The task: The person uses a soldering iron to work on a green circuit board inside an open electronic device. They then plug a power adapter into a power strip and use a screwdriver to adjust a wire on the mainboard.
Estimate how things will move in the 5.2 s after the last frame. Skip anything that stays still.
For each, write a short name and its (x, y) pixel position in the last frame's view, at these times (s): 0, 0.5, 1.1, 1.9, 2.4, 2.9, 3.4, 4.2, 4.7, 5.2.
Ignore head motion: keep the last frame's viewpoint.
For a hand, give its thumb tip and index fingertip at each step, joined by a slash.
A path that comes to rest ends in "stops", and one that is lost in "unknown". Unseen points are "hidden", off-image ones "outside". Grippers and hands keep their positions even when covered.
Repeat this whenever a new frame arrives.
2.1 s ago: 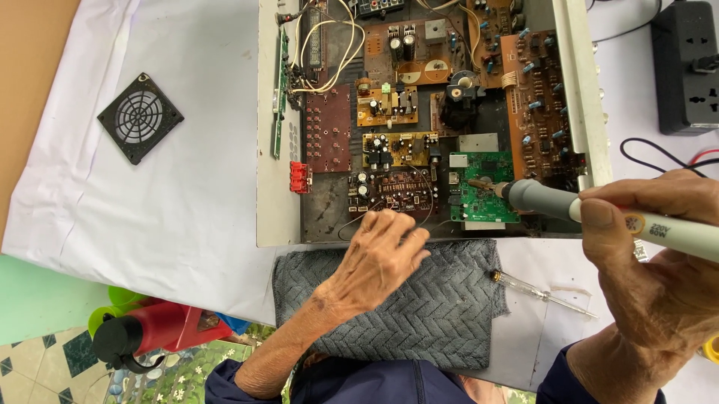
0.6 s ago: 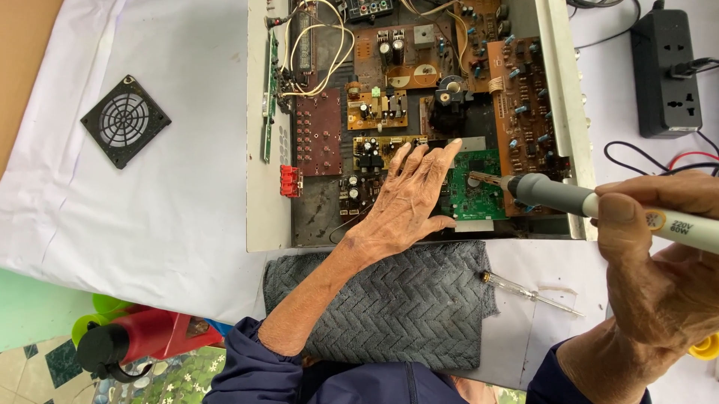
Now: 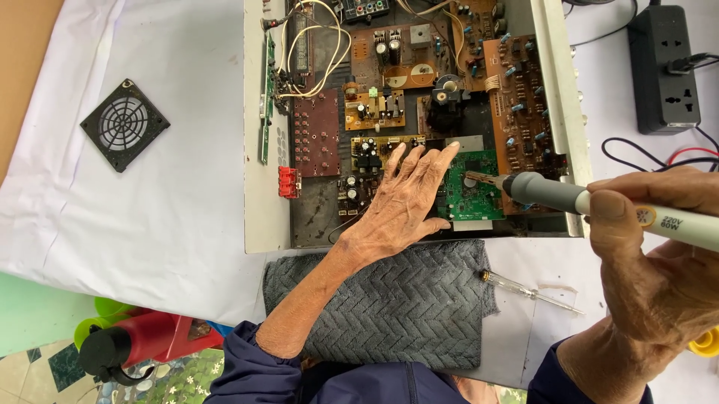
grey and white soldering iron: (580, 200) (570, 195) (544, 175) (526, 177) (519, 174) (530, 251) (558, 285) (550, 284) stops
left hand: (450, 224)/(454, 148) (482, 389)/(472, 372) outside/(490, 403) (523, 374)/(513, 369) (527, 376)/(521, 369) (526, 377)/(510, 377) (523, 383)/(517, 380) (529, 363)/(512, 363) (526, 356)/(513, 362) (533, 360)/(518, 355)
right hand: (601, 181)/(607, 190) (590, 173)/(596, 185) (556, 155)/(571, 159) (536, 156)/(538, 170) (524, 154)/(531, 168) (536, 262)/(543, 248) (565, 298)/(574, 291) (555, 298)/(559, 296) (547, 297)/(552, 291) (548, 293)/(555, 289)

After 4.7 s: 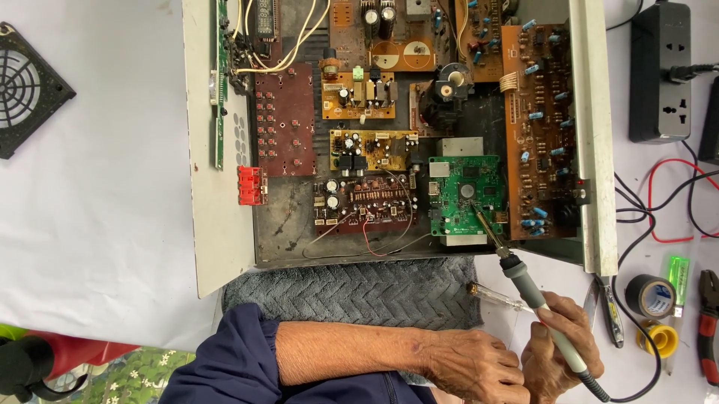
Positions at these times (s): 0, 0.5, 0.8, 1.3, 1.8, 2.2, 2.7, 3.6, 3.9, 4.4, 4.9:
left hand: (516, 383)/(502, 387) (526, 392)/(508, 382) stops
right hand: (539, 320)/(543, 313) (540, 317)/(547, 313) (538, 319)/(544, 312) (541, 321)/(548, 314) (543, 322)/(549, 313) (545, 323)/(551, 315) (545, 324)/(549, 314) (557, 323)/(560, 320) (557, 320)/(560, 317) (556, 314)/(562, 309) (554, 315)/(559, 309)

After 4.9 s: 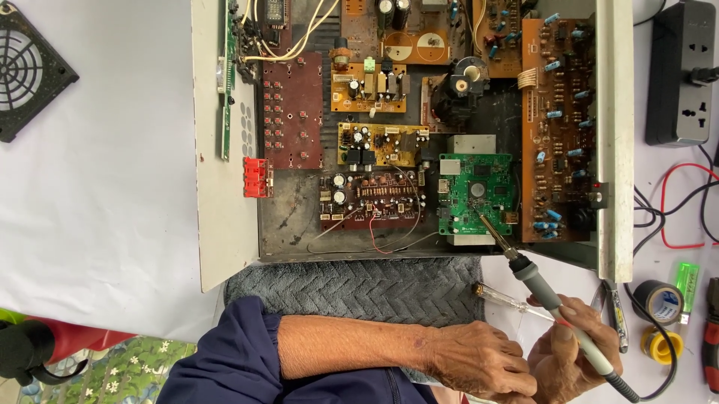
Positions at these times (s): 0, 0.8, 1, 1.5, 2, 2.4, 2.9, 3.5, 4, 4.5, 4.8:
grey and white soldering iron: (554, 304) (555, 302) (553, 304) (560, 309) (554, 307) (554, 309) (552, 312) (541, 310) stops
right hand: (563, 321)/(568, 314) (565, 315)/(570, 310) (563, 320)/(571, 312) (569, 324)/(574, 320) (567, 324)/(569, 317) (564, 327)/(569, 320) (559, 327)/(562, 324) (545, 327)/(550, 323) (548, 329)/(555, 327) (546, 331)/(553, 324) (551, 333)/(557, 325)

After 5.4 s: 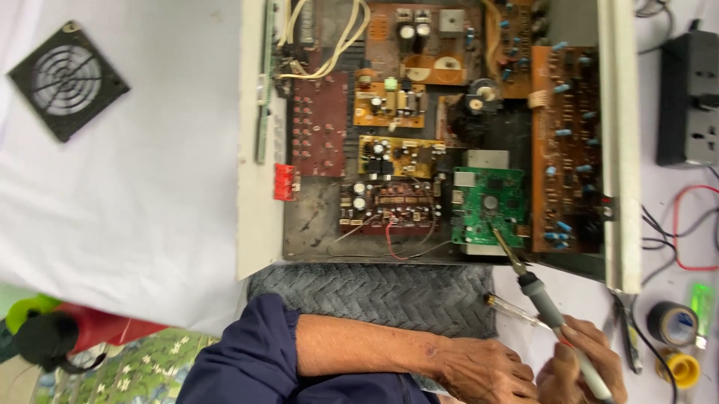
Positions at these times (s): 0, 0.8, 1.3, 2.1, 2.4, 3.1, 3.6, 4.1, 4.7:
grey and white soldering iron: (554, 321) (572, 321) (569, 329) (537, 327) (547, 339) (552, 343) (562, 344) (555, 327) (545, 320)
left hand: outside/(527, 403) (511, 403)/(514, 392) outside/(505, 396) outside outside outside outside outside/(512, 403) outside/(512, 402)
right hand: (566, 340)/(568, 332) (585, 337)/(565, 323) (565, 346)/(568, 350) (530, 349)/(534, 332) (546, 359)/(551, 346) (560, 362)/(560, 351) (572, 360)/(570, 353) (562, 344)/(563, 337) (546, 338)/(550, 332)

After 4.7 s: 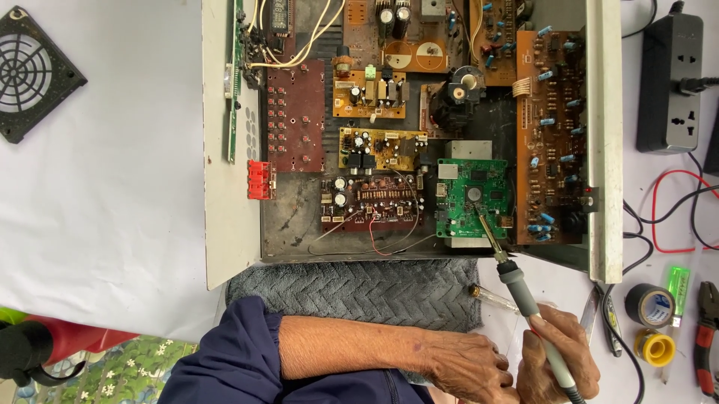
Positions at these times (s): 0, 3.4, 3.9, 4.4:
grey and white soldering iron: (530, 311) (546, 299) (547, 300) (549, 310)
right hand: (531, 329)/(535, 322) (560, 315)/(562, 301) (566, 312)/(562, 297) (567, 330)/(569, 318)

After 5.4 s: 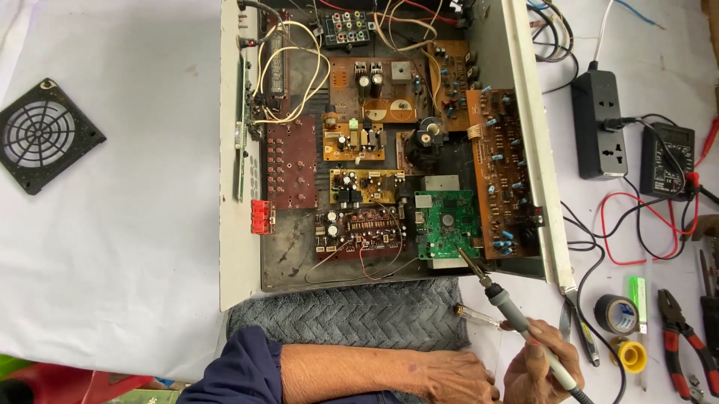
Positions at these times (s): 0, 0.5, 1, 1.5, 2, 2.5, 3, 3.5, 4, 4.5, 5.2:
grey and white soldering iron: (524, 328) (517, 320) (518, 319) (513, 318) (508, 316) (498, 305) (495, 299) (520, 302) (527, 314) (510, 314) (445, 290)
left hand: outside/(473, 401) outside/(470, 397) outside/(468, 399) outside/(470, 399) outside/(469, 399) outside/(467, 397) outside/(472, 401) outside/(472, 401) outside/(464, 401) (462, 391)/(455, 368) (450, 393)/(444, 382)
right hand: (533, 340)/(532, 332) (529, 332)/(531, 324) (529, 330)/(528, 325) (524, 332)/(525, 323) (518, 329)/(519, 319) (502, 318)/(506, 306) (498, 313)/(504, 302) (530, 311)/(531, 305) (542, 324)/(539, 313) (524, 322)/(524, 308) (455, 303)/(456, 290)

